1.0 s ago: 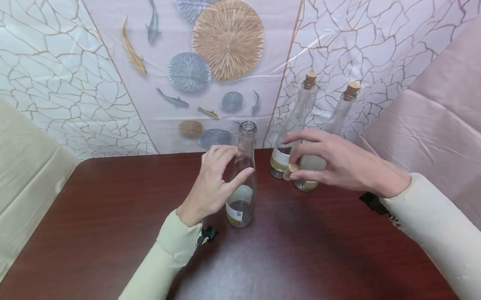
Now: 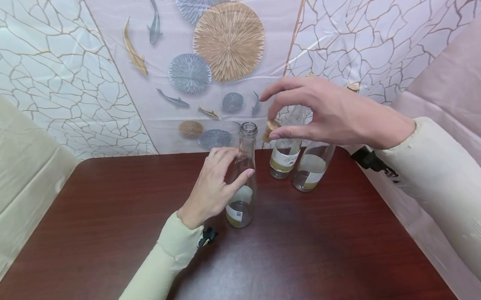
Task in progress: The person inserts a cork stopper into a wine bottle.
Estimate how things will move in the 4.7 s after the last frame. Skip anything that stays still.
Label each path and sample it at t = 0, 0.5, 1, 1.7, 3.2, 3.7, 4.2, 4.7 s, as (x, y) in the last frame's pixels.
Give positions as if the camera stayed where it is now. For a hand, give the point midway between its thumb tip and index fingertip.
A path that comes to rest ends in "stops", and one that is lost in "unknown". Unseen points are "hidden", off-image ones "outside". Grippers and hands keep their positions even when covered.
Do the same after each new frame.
clear glass wine bottle: (243, 180) (242, 180) (243, 180) (243, 180) (241, 179) (242, 179) (245, 156) hidden
cork stopper: (271, 130) (260, 114) (249, 117) (250, 121) (249, 122) (250, 122) (251, 97) hidden
left hand: (255, 163) (255, 163) (254, 164) (254, 164) (254, 164) (254, 164) (258, 138) unknown
right hand: (278, 132) (266, 116) (255, 117) (256, 124) (255, 124) (273, 134) (307, 180) unknown

